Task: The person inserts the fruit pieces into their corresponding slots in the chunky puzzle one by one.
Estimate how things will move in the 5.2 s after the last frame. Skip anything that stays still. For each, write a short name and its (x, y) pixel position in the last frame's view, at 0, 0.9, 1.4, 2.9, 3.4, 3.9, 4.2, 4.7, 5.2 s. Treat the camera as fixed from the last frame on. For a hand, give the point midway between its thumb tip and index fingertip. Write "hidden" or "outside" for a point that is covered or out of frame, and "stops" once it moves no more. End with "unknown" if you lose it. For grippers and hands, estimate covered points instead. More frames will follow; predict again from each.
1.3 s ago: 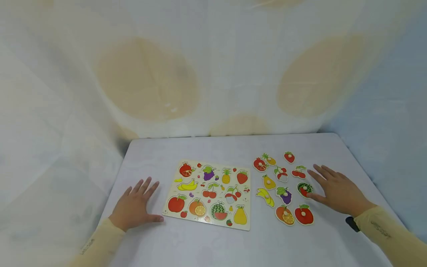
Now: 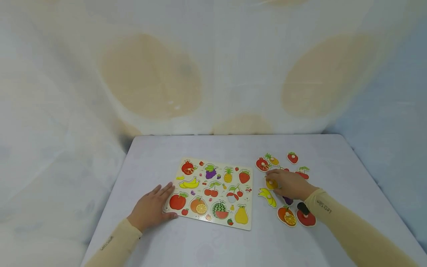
yellow pear puzzle piece: (272, 183) (272, 183) (272, 182) (250, 206) (242, 216) stops
right hand: (270, 186) (271, 187) (269, 185) (249, 209) (241, 219) (240, 218) (240, 218) (255, 207) (271, 199)

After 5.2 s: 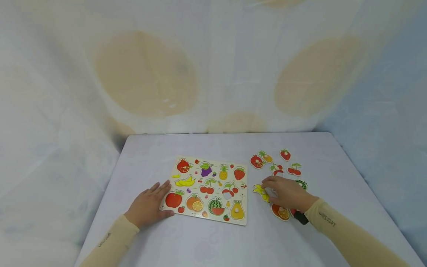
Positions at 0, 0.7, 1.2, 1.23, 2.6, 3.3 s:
banana puzzle piece: (262, 193) (262, 193) (262, 192) (261, 192) (260, 190) (231, 177)
right hand: (265, 194) (264, 196) (262, 192) (261, 192) (261, 193) (234, 181)

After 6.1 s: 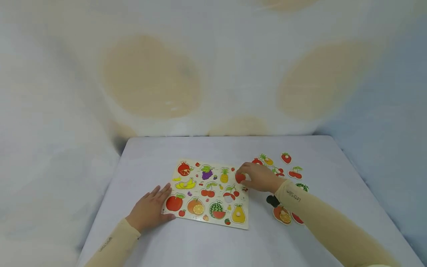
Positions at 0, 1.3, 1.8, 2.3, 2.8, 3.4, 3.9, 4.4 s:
purple grape puzzle piece: hidden (282, 196) (282, 196) (281, 195) (281, 194) (281, 192) (263, 180) (225, 173)
right hand: (239, 180) (283, 199) (282, 199) (282, 200) (282, 199) (281, 197) (263, 185) (225, 177)

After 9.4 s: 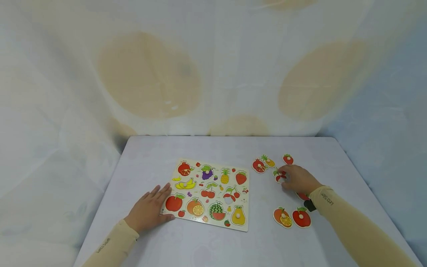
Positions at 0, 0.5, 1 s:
red and white lychee puzzle piece: (280, 176) (280, 177) (261, 182)
right hand: (281, 179) (280, 179) (261, 186)

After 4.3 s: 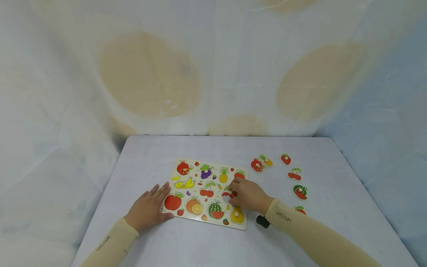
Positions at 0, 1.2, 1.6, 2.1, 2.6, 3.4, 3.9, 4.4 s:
red pomegranate puzzle piece: (257, 165) (257, 166) (257, 165) (257, 166) (257, 166) (258, 167) (258, 167) (247, 164)
right hand: (229, 197) (258, 169) (258, 168) (257, 169) (258, 170) (258, 170) (258, 170) (247, 168)

